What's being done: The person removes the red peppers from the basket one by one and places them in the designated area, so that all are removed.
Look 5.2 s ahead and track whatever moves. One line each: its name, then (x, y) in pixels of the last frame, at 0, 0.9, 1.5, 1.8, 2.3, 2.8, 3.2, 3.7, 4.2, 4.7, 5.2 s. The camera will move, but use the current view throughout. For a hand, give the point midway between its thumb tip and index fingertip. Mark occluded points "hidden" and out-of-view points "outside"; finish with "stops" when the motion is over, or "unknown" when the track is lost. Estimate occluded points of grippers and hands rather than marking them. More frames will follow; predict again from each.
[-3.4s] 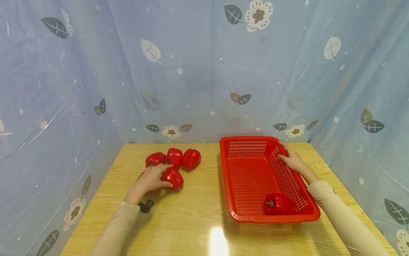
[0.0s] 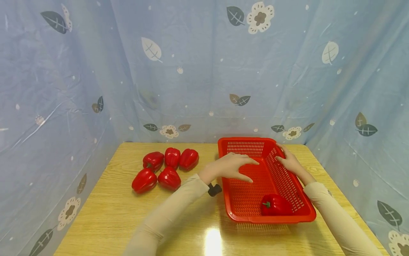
red bell pepper: (276, 206) (276, 206) (276, 206) (276, 206) (276, 206) (279, 205) (278, 204) (275, 199) (275, 192) (274, 186) (268, 178)
left hand: (258, 175) (276, 186) (284, 198) (286, 204) (285, 208) (284, 210) (283, 209) (280, 202) (280, 195) (278, 188) (272, 181)

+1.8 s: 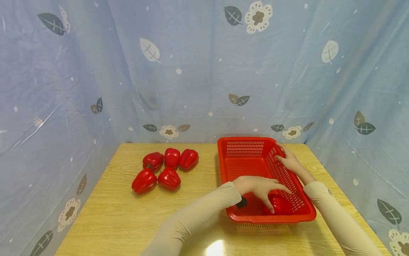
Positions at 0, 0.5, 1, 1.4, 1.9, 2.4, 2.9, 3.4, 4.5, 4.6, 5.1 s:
red bell pepper: (278, 205) (278, 205) (278, 205) (278, 204) (275, 199) (274, 192) (273, 186) (267, 179) (240, 164) (238, 164) (224, 162)
left hand: (285, 204) (285, 208) (284, 210) (283, 209) (279, 202) (279, 195) (278, 188) (271, 181) (243, 166) (241, 165) (227, 163)

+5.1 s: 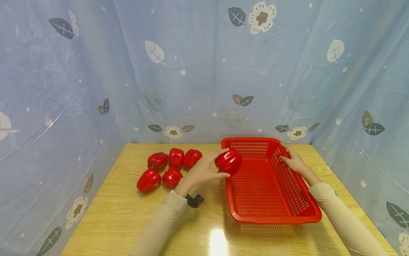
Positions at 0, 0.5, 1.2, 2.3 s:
red bell pepper: (228, 161) (214, 166) (203, 174) (194, 175)
left hand: (230, 163) (217, 166) (206, 173) (197, 175)

